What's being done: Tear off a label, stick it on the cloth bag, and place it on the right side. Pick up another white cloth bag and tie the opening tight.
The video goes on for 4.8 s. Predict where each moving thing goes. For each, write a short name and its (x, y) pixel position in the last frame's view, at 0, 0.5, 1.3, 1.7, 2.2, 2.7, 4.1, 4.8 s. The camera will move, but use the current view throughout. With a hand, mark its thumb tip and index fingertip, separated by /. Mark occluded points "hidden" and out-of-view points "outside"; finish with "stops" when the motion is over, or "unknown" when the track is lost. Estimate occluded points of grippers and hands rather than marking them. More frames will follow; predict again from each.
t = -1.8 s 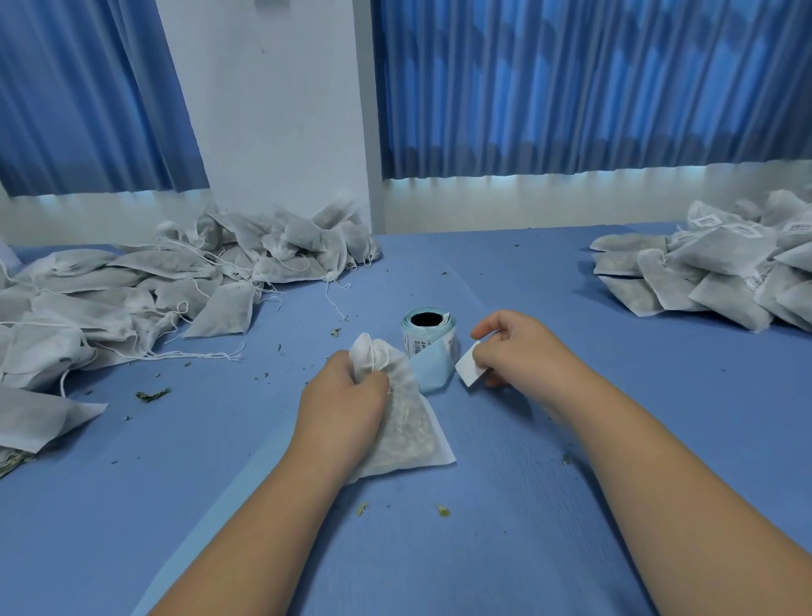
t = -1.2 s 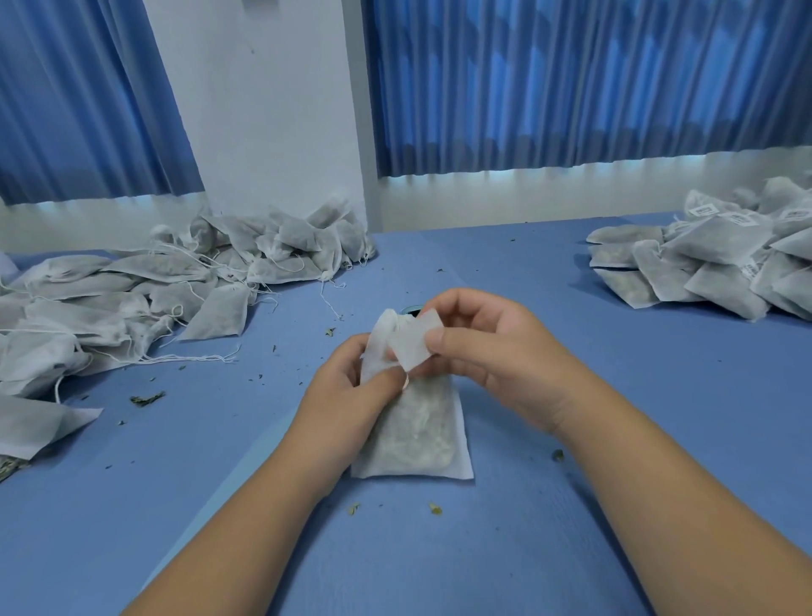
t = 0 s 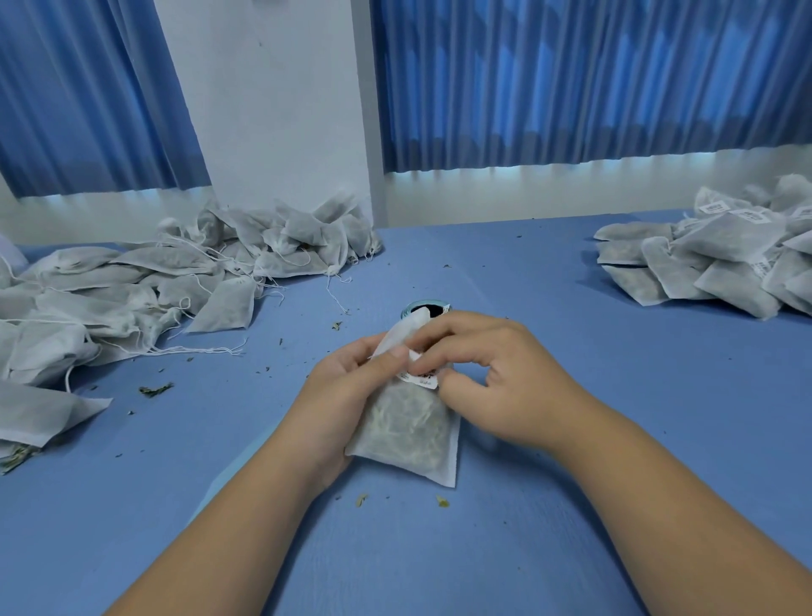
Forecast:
white cloth bag: (409, 406) (411, 395) (479, 391) (628, 337) outside hidden hidden hidden
small white label: (420, 373) (419, 375) (484, 364) (640, 307) hidden hidden hidden hidden
white cloth bag: (227, 305) (227, 305) (227, 305) (227, 305) (227, 305) (227, 305) (250, 288) (498, 272)
left hand: (408, 352)/(421, 347) (416, 348)/(421, 355) (477, 334)/(487, 360) (606, 283)/(615, 310) (638, 250)/(653, 267) (480, 242)/(490, 241) (242, 286)/(225, 287) (459, 279)/(472, 274)
right hand: (437, 371)/(408, 378) (412, 375)/(415, 362) (481, 340)/(476, 368) (646, 335)/(636, 331) (775, 250)/(774, 251) (523, 285)/(515, 280) (352, 315)/(341, 315) (532, 252)/(518, 242)

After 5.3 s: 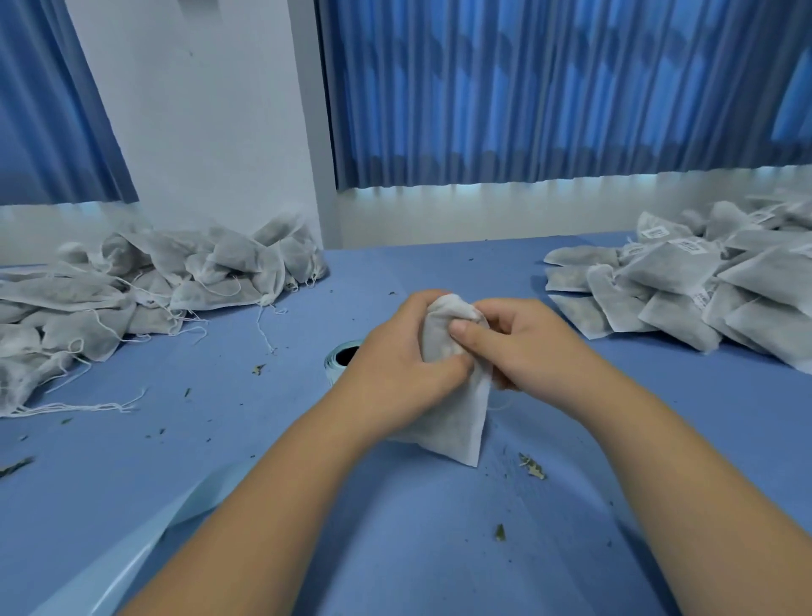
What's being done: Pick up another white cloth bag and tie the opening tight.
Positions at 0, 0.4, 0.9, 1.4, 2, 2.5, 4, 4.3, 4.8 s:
white cloth bag: (453, 387) (429, 394) (469, 384) (457, 421) (418, 425) (408, 436) (380, 444) (370, 450) (373, 444)
left hand: (473, 351)/(469, 305) (432, 332)/(434, 318) (493, 346)/(501, 345) (481, 374)/(494, 393) (438, 322)/(456, 340) (462, 349)/(471, 384) (429, 350)/(430, 373) (439, 359)/(441, 374) (444, 367)/(431, 380)
right hand: (450, 323)/(454, 346) (459, 318)/(475, 348) (485, 328)/(489, 348) (495, 336)/(497, 355) (434, 346)/(436, 374) (469, 327)/(468, 353) (435, 359)/(440, 364) (447, 368)/(447, 366) (457, 364)/(455, 368)

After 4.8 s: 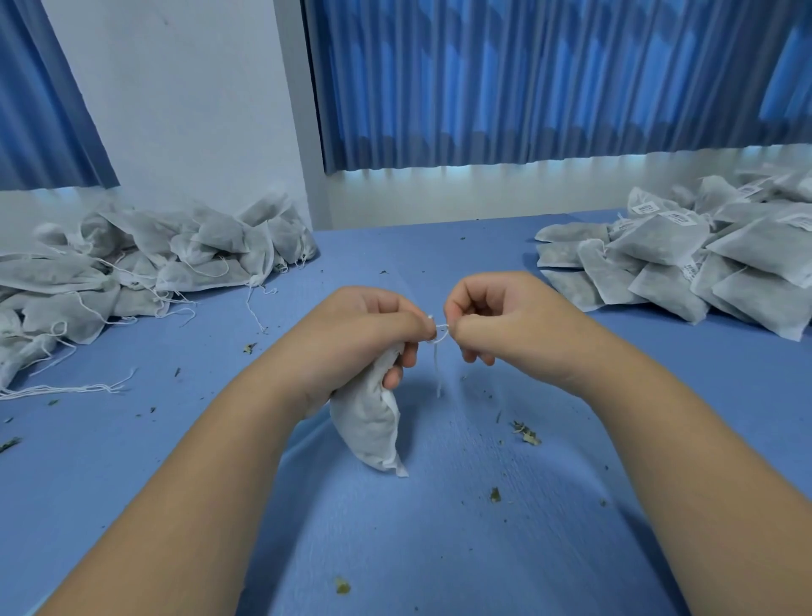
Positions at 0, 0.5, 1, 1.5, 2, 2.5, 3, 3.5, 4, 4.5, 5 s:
white cloth bag: (368, 410) (372, 414) (371, 420) (375, 416) (387, 415) (392, 419) (390, 419) (378, 420) (381, 422) (384, 416) (383, 408)
left hand: (438, 334)/(425, 349) (434, 319)/(427, 337) (432, 326)/(423, 344) (430, 314)/(428, 331) (435, 316)/(432, 333) (433, 315)/(434, 333) (430, 312)/(420, 338) (427, 311)/(418, 338) (430, 312)/(416, 343) (413, 297)/(407, 323) (440, 301)/(440, 331)
right hand: (451, 332)/(449, 335) (438, 326)/(436, 312) (438, 331)/(423, 332) (436, 329)/(434, 342) (434, 322)/(436, 338) (447, 312)/(439, 319) (426, 312)/(423, 331) (468, 288)/(465, 305) (465, 279)/(463, 286) (467, 291)/(479, 301) (480, 270)/(513, 271)

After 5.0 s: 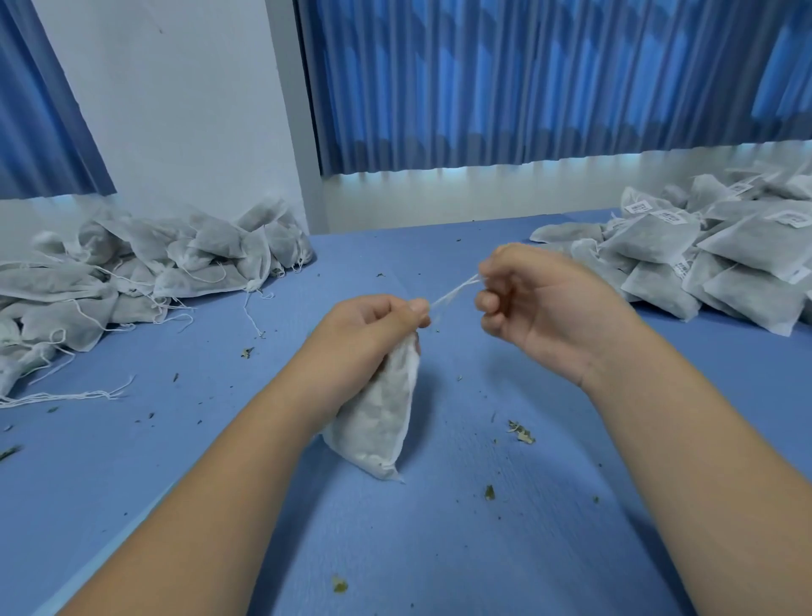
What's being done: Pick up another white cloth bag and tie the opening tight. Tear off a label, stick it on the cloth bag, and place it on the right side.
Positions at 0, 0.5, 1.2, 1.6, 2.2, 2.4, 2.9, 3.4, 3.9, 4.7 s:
white cloth bag: (378, 409) (428, 397) (417, 352) (386, 355) (281, 449) (281, 451) (325, 439) (317, 418) (320, 419) (326, 419)
small white label: hidden hidden hidden hidden hidden hidden hidden hidden (364, 366) (360, 348)
label roll with blue backing strip: hidden (334, 336) (334, 336) (332, 344) (329, 355) (334, 353) (347, 349) (346, 354) (346, 355) hidden
left hand: (433, 303)/(433, 332) (448, 340)/(424, 376) (423, 322)/(436, 330) (385, 339)/(401, 334) (266, 421)/(272, 420) (263, 412)/(256, 416) (313, 384)/(284, 413) (305, 376)/(283, 392) (298, 393)/(289, 383) (312, 396)/(329, 374)
right hand: (472, 271)/(503, 272) (488, 225)/(523, 240) (433, 339)/(418, 346) (414, 340)/(384, 342) (353, 357)/(323, 325) (364, 378)/(321, 334) (364, 366)/(353, 351) (370, 380)/(360, 372) (371, 378)/(361, 374) (366, 363)/(348, 334)

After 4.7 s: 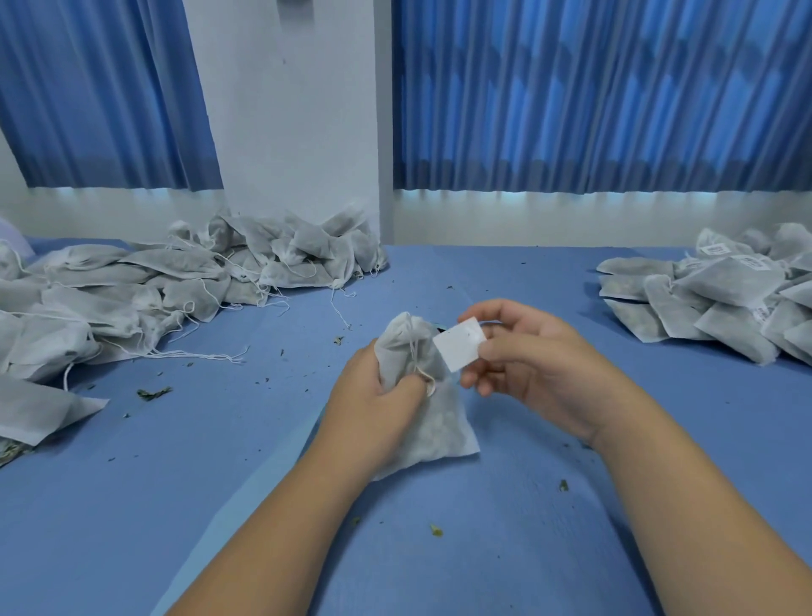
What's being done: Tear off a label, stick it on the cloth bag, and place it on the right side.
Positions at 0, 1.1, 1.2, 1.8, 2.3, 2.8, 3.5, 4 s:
white cloth bag: (425, 400) (430, 405) (430, 405) (424, 383) (429, 396) (505, 365) outside outside
small white label: (459, 344) (429, 369) (434, 373) (431, 362) (429, 379) (509, 334) outside outside
left hand: (423, 377)/(436, 362) (429, 399)/(446, 388) (428, 393)/(457, 377) (423, 349)/(436, 354) (437, 338)/(439, 372) (548, 329)/(548, 338) (715, 300)/(716, 302) (551, 345)/(565, 350)
right hand: (473, 356)/(459, 330) (460, 371)/(435, 375) (467, 376)/(434, 376) (420, 364)/(448, 329) (433, 355)/(426, 374) (554, 326)/(517, 346) outside (653, 351)/(643, 348)

